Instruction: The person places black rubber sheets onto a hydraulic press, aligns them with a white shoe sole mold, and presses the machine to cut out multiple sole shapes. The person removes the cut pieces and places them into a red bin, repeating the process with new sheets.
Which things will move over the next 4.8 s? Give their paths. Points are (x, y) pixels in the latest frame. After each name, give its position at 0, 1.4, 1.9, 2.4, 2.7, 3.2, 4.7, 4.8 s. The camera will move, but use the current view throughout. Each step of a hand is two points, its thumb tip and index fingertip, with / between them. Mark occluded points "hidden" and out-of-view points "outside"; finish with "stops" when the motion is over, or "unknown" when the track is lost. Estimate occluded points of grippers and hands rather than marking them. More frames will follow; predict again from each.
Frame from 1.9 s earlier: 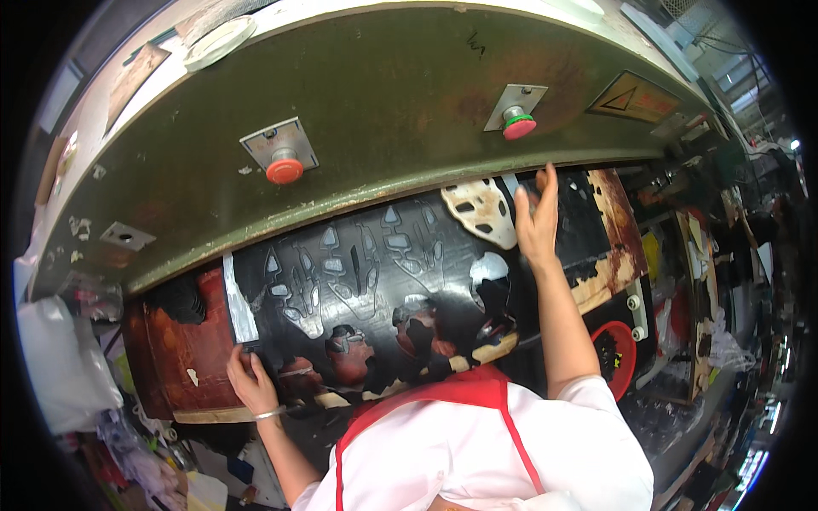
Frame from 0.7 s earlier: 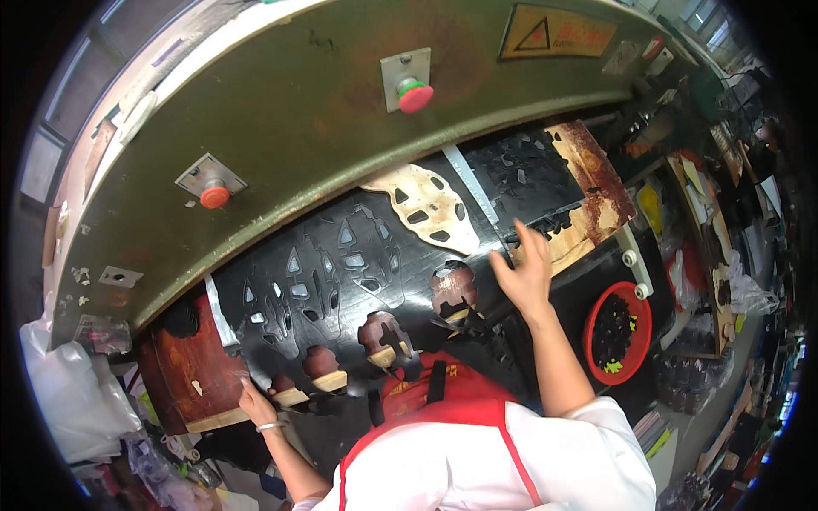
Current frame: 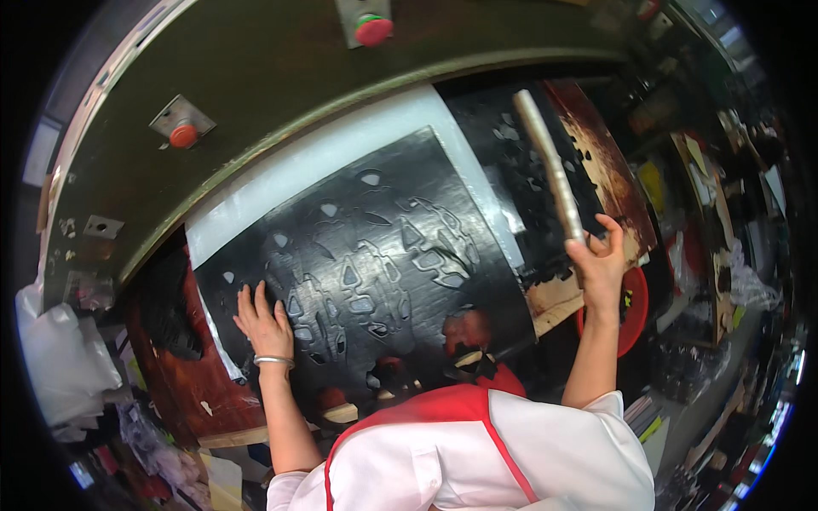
white shoe sole cutting mold: (550, 164) (555, 248) stops
black rubber sheet: (364, 268) (348, 294) (344, 307) (336, 310) (338, 299) (337, 309) (349, 330) (350, 323)
bunch of black cut sole pieces: hidden (444, 287) (219, 159) (391, 349) (369, 322) (378, 311) (306, 342) (303, 344)
left hand: (277, 305)/(259, 285) (435, 279)/(450, 277) (188, 156)/(207, 133) (399, 394)/(400, 365) (359, 318)/(369, 305) (370, 314)/(381, 320) (287, 342)/(303, 334) (282, 336)/(298, 331)
right hand: (568, 245)/(590, 218) (451, 295)/(458, 312) (417, 324)/(432, 324) (445, 333)/(431, 340) (441, 336)/(433, 324) (388, 322)/(396, 328) (333, 378)/(352, 382) (314, 366)/(323, 375)

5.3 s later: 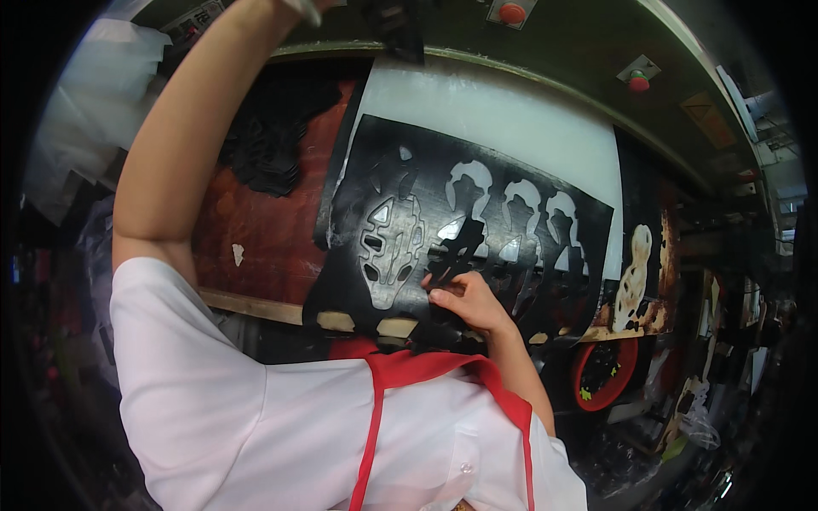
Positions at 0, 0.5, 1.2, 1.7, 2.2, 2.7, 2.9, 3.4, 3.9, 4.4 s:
black rubber sheet: (460, 230) (462, 231) (473, 226) (472, 230) (475, 233) (459, 228) (454, 222) (451, 232) (460, 237) (480, 267)
bunch of black cut sole pieces: (394, 28) (404, 254) (414, 214) (410, 201) (416, 205) (143, 52) (142, 62) (196, 68) (265, 127) hidden
left hand: outside (390, 265)/(397, 246) (419, 227)/(429, 223) (411, 210)/(418, 205) (412, 202)/(415, 208) unknown
right hand: (426, 294)/(423, 285) (422, 289)/(417, 297) (432, 222)/(428, 229) (419, 235)/(430, 245) (437, 230)/(443, 247) (436, 243)/(445, 256) (438, 251)/(455, 253) (555, 280)/(554, 288) (598, 309)/(602, 313) (569, 380)/(562, 380)

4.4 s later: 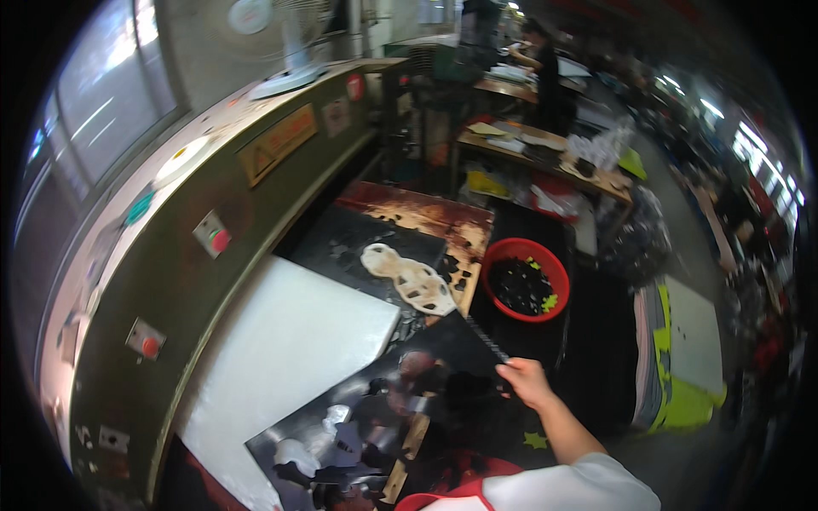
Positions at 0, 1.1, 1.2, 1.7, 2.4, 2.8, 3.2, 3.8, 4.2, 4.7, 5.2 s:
black rubber sheet: (377, 415) hidden hidden outside outside outside outside hidden hidden hidden hidden
black rubber sheet: (598, 345) (598, 345) (598, 345) (598, 345) (584, 380) (605, 362) (654, 379) (628, 485) (413, 430) (311, 424) (295, 382)

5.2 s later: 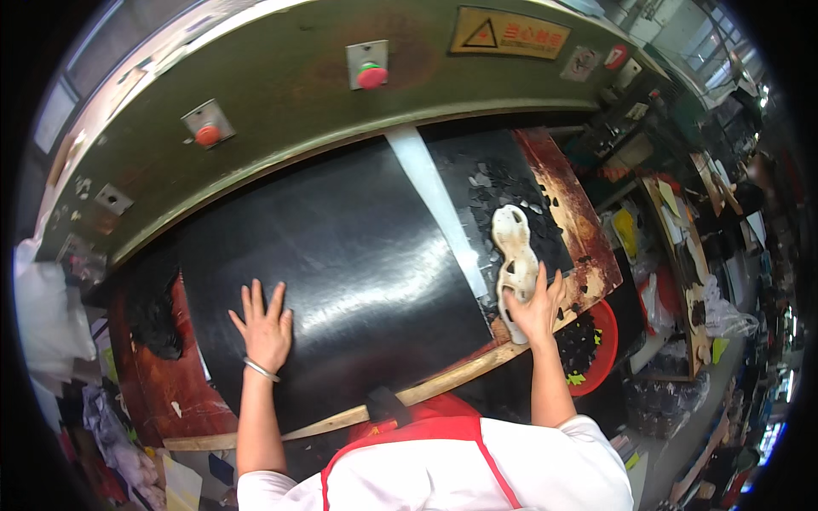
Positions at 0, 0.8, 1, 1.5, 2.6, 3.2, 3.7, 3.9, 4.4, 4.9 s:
white shoe sole cutting mold: (516, 266) (532, 265) (529, 265) (393, 249) (214, 218) (214, 218) (214, 218) (220, 233) (230, 258) (278, 238)
black rubber sheet: (332, 281) (347, 232) (332, 234) (218, 277) (216, 204) stops
white cutting board: (437, 204) (437, 204) (437, 204) (314, 350) (283, 253) (206, 287) stops
red-brown sliding press table: (383, 345) (383, 345) (383, 345) (383, 345) (304, 320) (304, 272) (296, 309) (299, 374) stops
left hand: (286, 314)/(279, 285) (270, 234)/(269, 210) (254, 231)/(253, 215) (245, 332)/(226, 312) (213, 283)/(206, 268) (231, 285)/(230, 284) (242, 325)/(242, 329) (212, 299)/(208, 291) (243, 343)/(229, 323) (235, 332)/(222, 312)
right hand: (504, 290)/(538, 259) (578, 297)/(534, 273) (578, 294)/(536, 269) (426, 328)/(432, 270) (369, 142)/(411, 114) (343, 173)/(371, 139) (331, 263)/(329, 260) (256, 266)/(255, 218) (256, 315)/(272, 252) (296, 300)/(292, 247)

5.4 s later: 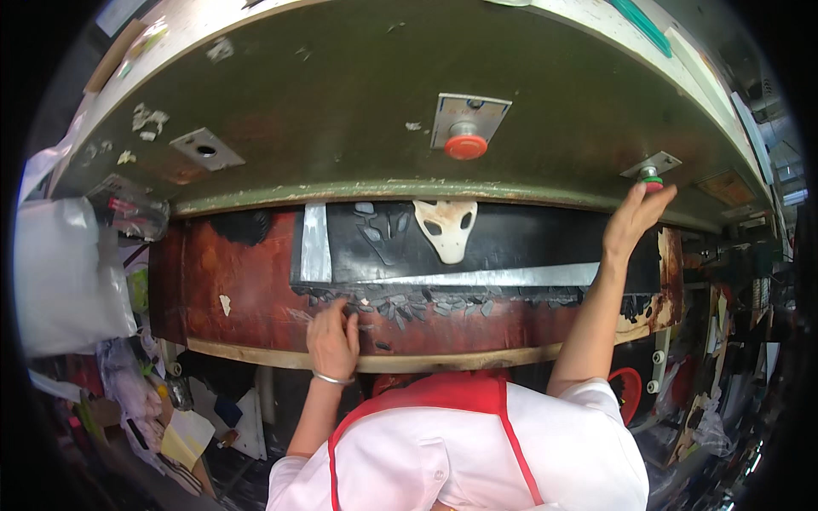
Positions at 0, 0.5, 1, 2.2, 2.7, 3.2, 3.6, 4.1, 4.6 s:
white shoe sole cutting mold: (446, 225) (446, 225) (446, 225) (500, 281) (503, 219) (503, 219) (503, 219) (497, 276) (588, 323)
black rubber sheet: (479, 239) (479, 239) (479, 239) (456, 289) (448, 229) (448, 229) (448, 229) (451, 294) (457, 301)
red-brown sliding press table: (422, 330) (435, 281) (428, 329) (424, 395) (443, 325) (406, 287) (423, 276) (439, 396) (439, 396)
left hand: (353, 312)/(345, 297) (362, 284)/(360, 280) (374, 342)/(368, 349) (371, 357)/(370, 328) (374, 315)/(371, 295) (395, 300)/(392, 303) (427, 311)/(418, 314) (434, 340)/(429, 315) (412, 364)/(421, 338)
right hand: (625, 179)/(664, 190) (573, 234)/(608, 223) (518, 299)/(522, 289) (486, 341)/(525, 302) (624, 178)/(670, 187) (587, 237)/(626, 225) (547, 296)/(550, 292) (479, 312)/(514, 268) (545, 370)/(593, 334)

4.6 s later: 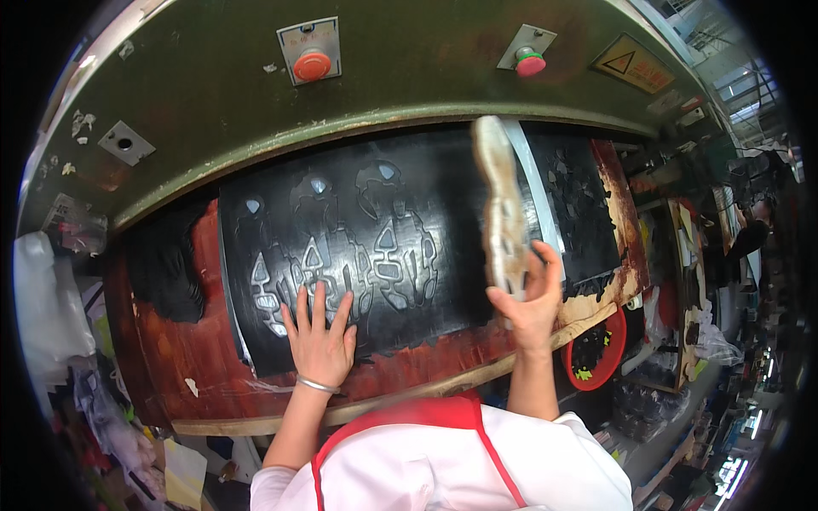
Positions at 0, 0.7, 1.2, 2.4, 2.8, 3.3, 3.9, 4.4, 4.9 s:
white shoe sole cutting mold: (502, 207) (457, 164) (434, 127) (467, 196) (591, 272) (606, 304) (544, 263) stops
black rubber sheet: (377, 249) (379, 204) (363, 178) (384, 237) (387, 260) (416, 267) (432, 268) (432, 268) (402, 269)
black cut sole piece: hidden hidden hidden (468, 281) (468, 281) (468, 281) (455, 297) (470, 296) (458, 285)
red-brown sliding press table: (396, 364) (385, 324) (378, 254) (399, 376) stops
left hand: (350, 328)/(349, 296) (326, 259)/(323, 229) (315, 249)/(313, 238) (348, 309)/(345, 278) (358, 378)/(362, 351) (448, 369)/(478, 352) (429, 314)/(437, 304) (454, 315)/(459, 307) (435, 293)/(450, 294)
right hand: (486, 291)/(531, 241) (459, 184)/(503, 154) (492, 77)/(558, 74) (453, 265)/(489, 206) (606, 312)/(593, 272) (619, 327)/(592, 301) (545, 299)/(564, 277) (543, 277)/(557, 248) (491, 334)/(486, 341)

